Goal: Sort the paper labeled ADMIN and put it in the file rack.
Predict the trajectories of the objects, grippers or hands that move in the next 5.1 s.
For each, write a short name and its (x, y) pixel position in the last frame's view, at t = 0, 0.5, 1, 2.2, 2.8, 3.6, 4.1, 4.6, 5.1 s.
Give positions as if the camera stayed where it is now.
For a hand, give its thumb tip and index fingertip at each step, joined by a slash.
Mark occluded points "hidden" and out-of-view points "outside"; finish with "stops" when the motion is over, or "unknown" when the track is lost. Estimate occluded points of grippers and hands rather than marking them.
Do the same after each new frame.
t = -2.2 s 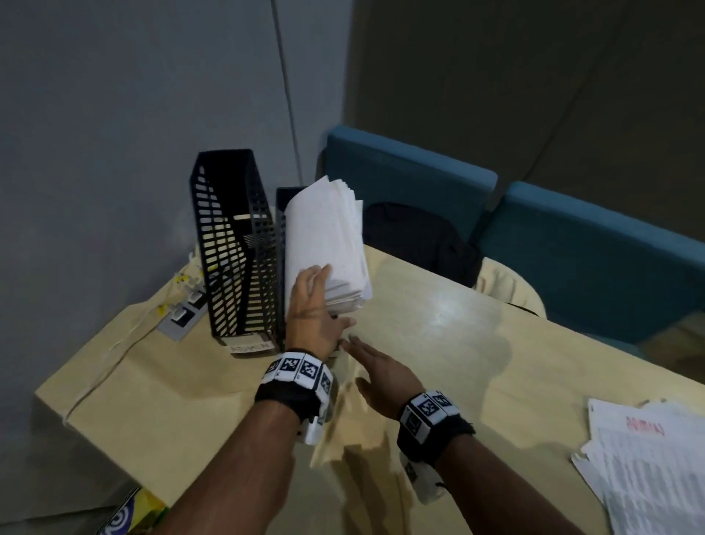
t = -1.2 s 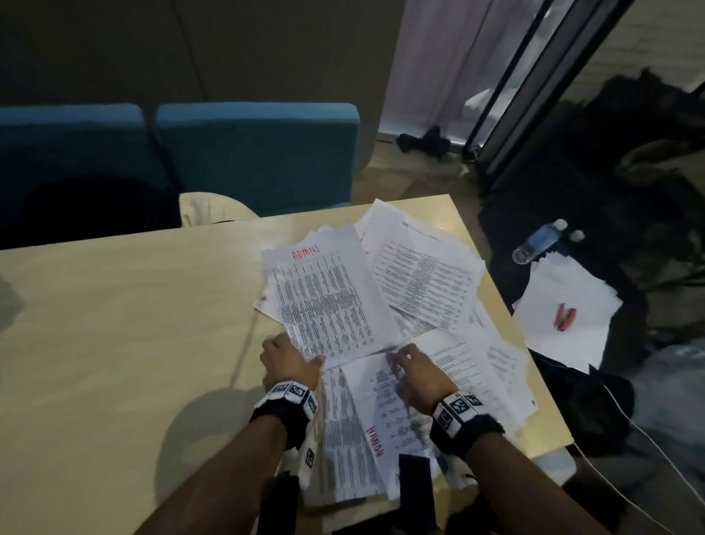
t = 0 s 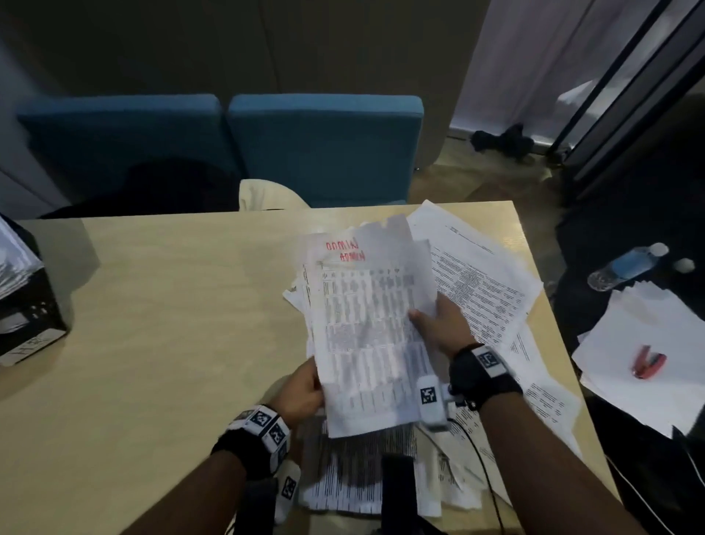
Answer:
stack of printed ADMIN papers: (371, 334) (438, 296) (436, 313) (442, 308) (520, 158) (264, 402) (235, 409) (225, 414) (220, 419)
left hand: (338, 388)/(346, 355) (357, 344)/(356, 318) (373, 341)/(354, 316) (346, 328)/(345, 335) (325, 315)/(319, 307) (219, 403)/(216, 384) (158, 372)/(176, 386) (171, 385)/(164, 375) (151, 375)/(148, 376)
right hand: (410, 313)/(416, 302) (475, 265)/(487, 254) (464, 285)/(485, 251) (485, 290)/(487, 274) (562, 193)/(573, 182) (299, 367)/(334, 326) (291, 359)/(294, 330) (275, 360)/(282, 330) (265, 349)/(265, 346)

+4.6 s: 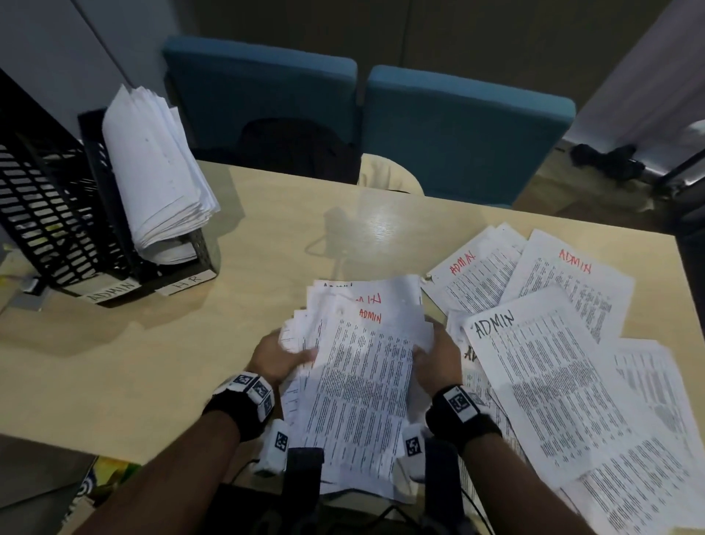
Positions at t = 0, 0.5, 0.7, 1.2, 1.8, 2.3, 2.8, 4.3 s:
stack of printed ADMIN papers: (355, 388) (345, 391) (339, 390) (338, 389) (339, 359) (360, 348) (361, 338) (335, 385)
left hand: (314, 350)/(304, 338) (293, 335)/(284, 334) (295, 335)/(292, 331) (299, 329)/(295, 332) (297, 339)/(292, 328) (250, 322)/(249, 324) (261, 346)/(271, 332) (319, 316)/(291, 268)
right hand: (416, 349)/(423, 321) (403, 335)/(402, 331) (390, 329)/(395, 321) (381, 345)/(395, 322) (386, 333)/(418, 312) (412, 315)/(423, 314) (424, 322)/(441, 320) (370, 314)/(376, 279)

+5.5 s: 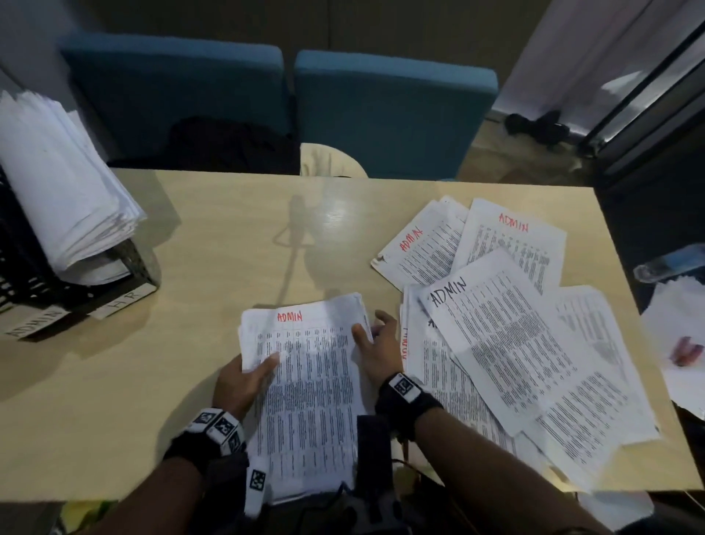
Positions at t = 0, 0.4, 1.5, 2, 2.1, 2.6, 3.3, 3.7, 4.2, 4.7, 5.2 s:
stack of printed ADMIN papers: (308, 392) (317, 377) (332, 356) (335, 355) (335, 355) (336, 359) (333, 362) stops
bundle of sheets with large black ADMIN heading: (501, 336) (501, 336) (537, 376) (530, 383) (526, 359) (504, 277) (536, 280) (530, 357) (450, 400) (493, 367) (477, 362)
left hand: (274, 353)/(269, 351) (276, 339)/(265, 339) (297, 324)/(285, 325) (301, 323)/(289, 321) (300, 323)/(288, 322) (299, 323)/(290, 322) (290, 331)/(279, 331) stops
right hand: (354, 325)/(375, 311) (358, 318)/(367, 304) (574, 323)/(571, 313) (549, 355)/(553, 342) (560, 335)/(561, 324) (515, 281)/(560, 280) (574, 266)/(580, 270) (560, 343)/(563, 344) (479, 377)/(497, 375) (482, 324)/(483, 307) (460, 313)/(453, 293)

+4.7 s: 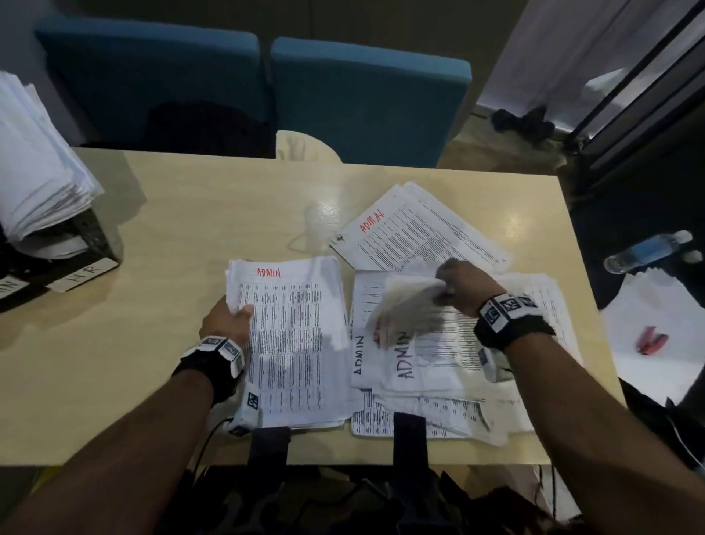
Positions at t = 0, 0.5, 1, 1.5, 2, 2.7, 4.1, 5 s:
stack of printed ADMIN papers: (294, 342) (291, 343) (248, 350) (264, 356) (263, 355) (260, 362) (280, 350) (299, 352)
bundle of sheets with large black ADMIN heading: (441, 342) (423, 337) (349, 291) hidden hidden hidden hidden hidden
bundle of sheets with small black ADMIN heading: (545, 309) (545, 309) (545, 309) (545, 309) (545, 309) (545, 309) (545, 309) (439, 337)
left hand: (249, 305)/(243, 302) (246, 308)/(240, 305) (218, 318)/(213, 311) (206, 302)/(207, 304) (209, 278)/(194, 265) (226, 272)/(226, 266) (242, 299)/(229, 295) (261, 303)/(241, 295)
right hand: (435, 303)/(438, 287) (413, 292)/(407, 271) (386, 246)/(389, 242) (309, 310)/(335, 286) (307, 291)/(308, 261) (285, 277)/(302, 237) (430, 260)/(442, 246) (458, 342)/(507, 344)

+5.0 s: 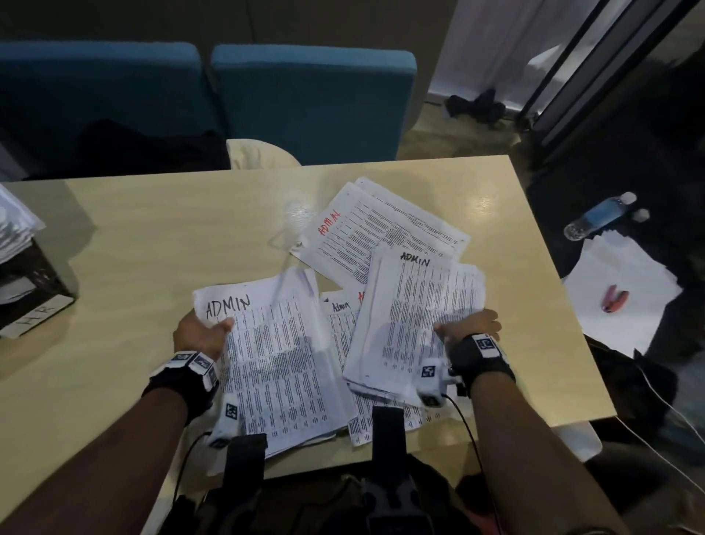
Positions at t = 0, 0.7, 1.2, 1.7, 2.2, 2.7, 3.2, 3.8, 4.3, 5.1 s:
stack of printed ADMIN papers: (278, 361) (263, 365) (259, 366) (263, 366) (266, 345) (265, 348) (261, 354) (277, 354) (256, 364) (268, 367)
bundle of sheets with small black ADMIN heading: (413, 325) (398, 351) (365, 365) (368, 358) (372, 256) (368, 273) (361, 292) hidden hidden hidden
left hand: (232, 317)/(210, 312) (215, 323)/(190, 316) (214, 324)/(195, 319) (215, 323)/(194, 320) (207, 314)/(182, 309) (204, 314)/(171, 299) (208, 317)/(179, 309) (196, 317)/(195, 321) (187, 314)/(181, 318) (213, 338)/(167, 324)
right hand: (434, 327)/(480, 322) (442, 324)/(445, 316) (385, 352)/(418, 321) (398, 341)/(404, 320) (398, 234)/(406, 223) (391, 255)/(409, 216) (396, 268)/(394, 256) (324, 329)/(327, 309) (273, 328)/(294, 298) (325, 317)/(325, 306)

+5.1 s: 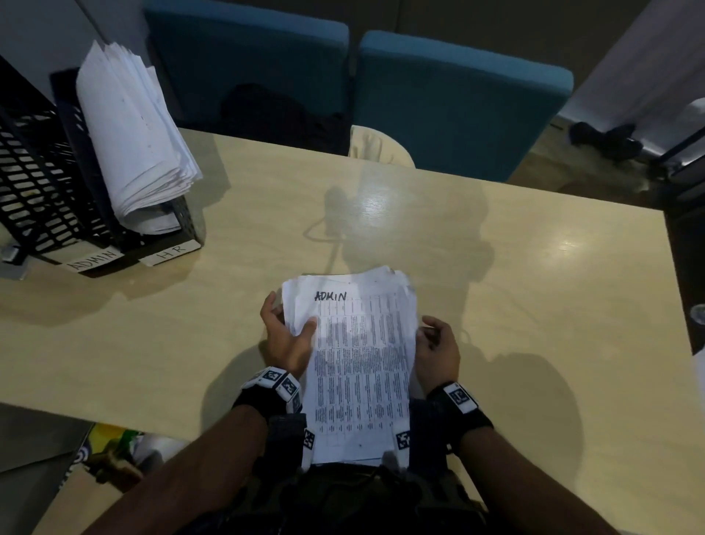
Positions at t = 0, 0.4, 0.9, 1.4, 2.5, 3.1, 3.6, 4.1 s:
stack of printed ADMIN papers: (355, 364) (355, 361) (355, 358) (360, 358) (363, 362) (368, 365) (366, 380) (373, 380)
left hand: (312, 320)/(276, 294) (318, 311)/(273, 280) (322, 303)/(285, 273) (317, 296)/(280, 275) (322, 300)/(293, 283) (331, 305)/(310, 294) (342, 318)/(320, 275) (353, 291)/(350, 290)
right hand: (421, 333)/(422, 322) (411, 313)/(428, 301) (407, 318)/(406, 302) (418, 317)/(427, 307) (431, 313)/(430, 306) (422, 320)/(426, 317) (392, 305)/(395, 277) (408, 300)/(410, 295)

